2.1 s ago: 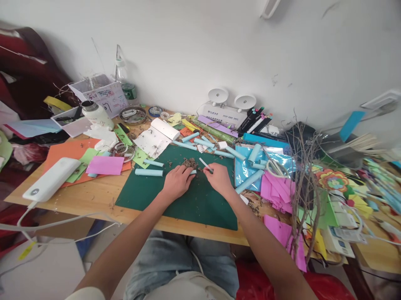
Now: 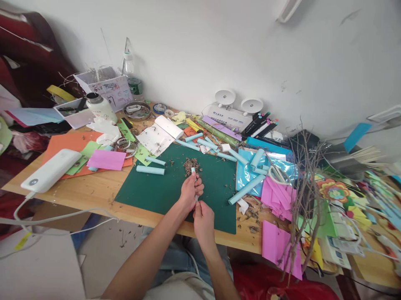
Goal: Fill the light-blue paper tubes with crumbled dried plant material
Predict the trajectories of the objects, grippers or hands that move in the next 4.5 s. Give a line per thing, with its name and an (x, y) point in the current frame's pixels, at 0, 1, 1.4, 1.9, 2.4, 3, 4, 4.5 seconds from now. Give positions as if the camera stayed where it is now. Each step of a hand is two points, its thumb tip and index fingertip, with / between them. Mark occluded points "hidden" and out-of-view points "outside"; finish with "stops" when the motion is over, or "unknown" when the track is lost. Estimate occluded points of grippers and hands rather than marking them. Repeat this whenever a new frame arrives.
thin light-blue paper rod: (198, 206) (202, 219) (201, 207) (198, 202) stops

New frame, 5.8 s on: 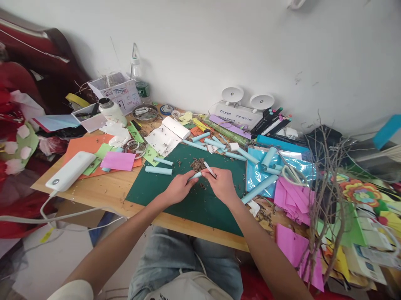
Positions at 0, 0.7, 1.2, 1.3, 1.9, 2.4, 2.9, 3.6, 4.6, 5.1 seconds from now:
light-blue paper tube: (193, 178) (191, 172) (186, 170) (187, 170) (198, 173) (196, 174) (197, 175) (197, 178) (196, 169) (195, 169)
thin light-blue paper rod: (214, 174) (220, 171) (215, 189) (214, 192) (212, 200) (208, 194) (207, 195) (207, 198) (237, 183) (237, 183)
left hand: (199, 181)/(196, 184) (193, 173)/(193, 177) (190, 163)/(188, 166) (190, 164)/(189, 167) (199, 163)/(201, 169) (195, 164)/(198, 174) (199, 165)/(200, 175) (199, 169)/(200, 175) (198, 163)/(200, 167) (197, 164)/(200, 168)
right hand: (204, 172)/(202, 173) (210, 166)/(211, 163) (213, 187)/(209, 182) (212, 192)/(207, 192) (209, 198)/(205, 202) (207, 197)/(204, 201) (206, 201)/(202, 201) (208, 199)/(203, 203) (218, 134)/(221, 134) (183, 126)/(184, 123)

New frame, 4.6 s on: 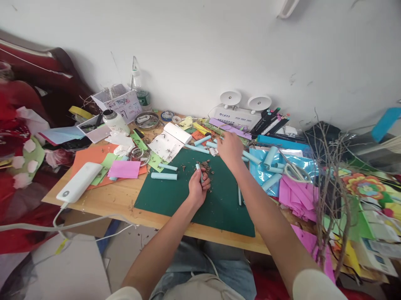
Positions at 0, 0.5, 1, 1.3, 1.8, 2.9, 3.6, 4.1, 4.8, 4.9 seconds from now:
light-blue paper tube: (200, 173) (199, 173) (203, 175) (201, 176) (204, 178) (207, 179) (211, 185) stops
white pen-like stick: hidden (182, 125) (217, 129) (214, 200) (212, 201) (214, 202) (218, 207) (216, 205) (219, 208) (220, 208)
left hand: (201, 168)/(204, 171) (200, 169)/(204, 172) (203, 167)/(205, 170) (201, 169)/(204, 169) (202, 169)/(206, 176) (208, 171)/(210, 179) (211, 175)/(213, 182) stops
right hand: (219, 138)/(221, 137) (184, 132)/(185, 128) (218, 132)/(213, 140) (216, 205)/(209, 209) (214, 204)/(209, 211) (217, 205)/(211, 205) (221, 216)/(216, 214) (218, 212)/(214, 214) (223, 215)/(219, 218) (223, 215)/(218, 218)

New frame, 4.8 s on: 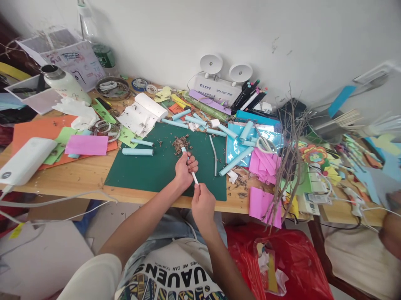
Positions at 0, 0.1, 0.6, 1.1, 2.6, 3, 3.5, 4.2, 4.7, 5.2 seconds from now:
light-blue paper tube: (187, 157) (188, 159) (186, 164) (186, 163) (184, 163) (160, 137) (159, 139) (161, 144) (161, 144) (163, 141)
white pen-like stick: (195, 180) (196, 180) (194, 185) (194, 180) (207, 188) (221, 146) (211, 141) (214, 142) stops
left hand: (187, 149)/(189, 156) (187, 149)/(190, 157) (187, 156)/(190, 163) (190, 157)/(191, 164) (184, 156)/(187, 156) (167, 139)/(165, 137) (165, 140)/(161, 135) (188, 147)/(191, 146) (188, 144)/(187, 146) (172, 143)/(168, 139)
right hand: (198, 186)/(195, 189) (198, 185)/(194, 189) (196, 191)/(193, 196) (196, 183)/(194, 187) (215, 200)/(216, 196) (230, 155)/(229, 154) (202, 150)/(201, 146) (191, 147)/(188, 146) (191, 144)/(189, 142) (193, 146)/(189, 143)

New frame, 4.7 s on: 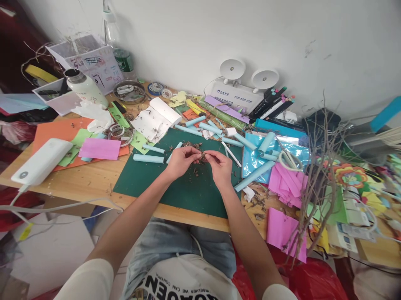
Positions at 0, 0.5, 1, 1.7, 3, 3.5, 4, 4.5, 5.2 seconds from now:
light-blue paper tube: (174, 152) (176, 150) (181, 130) stops
left hand: (202, 155)/(200, 156) (185, 152)/(181, 147) (181, 135)/(184, 135) (167, 149)/(170, 147) (200, 156)/(201, 156) (203, 154)/(201, 153) (204, 155)/(204, 156) (201, 156)/(204, 156) (199, 156)/(202, 158)

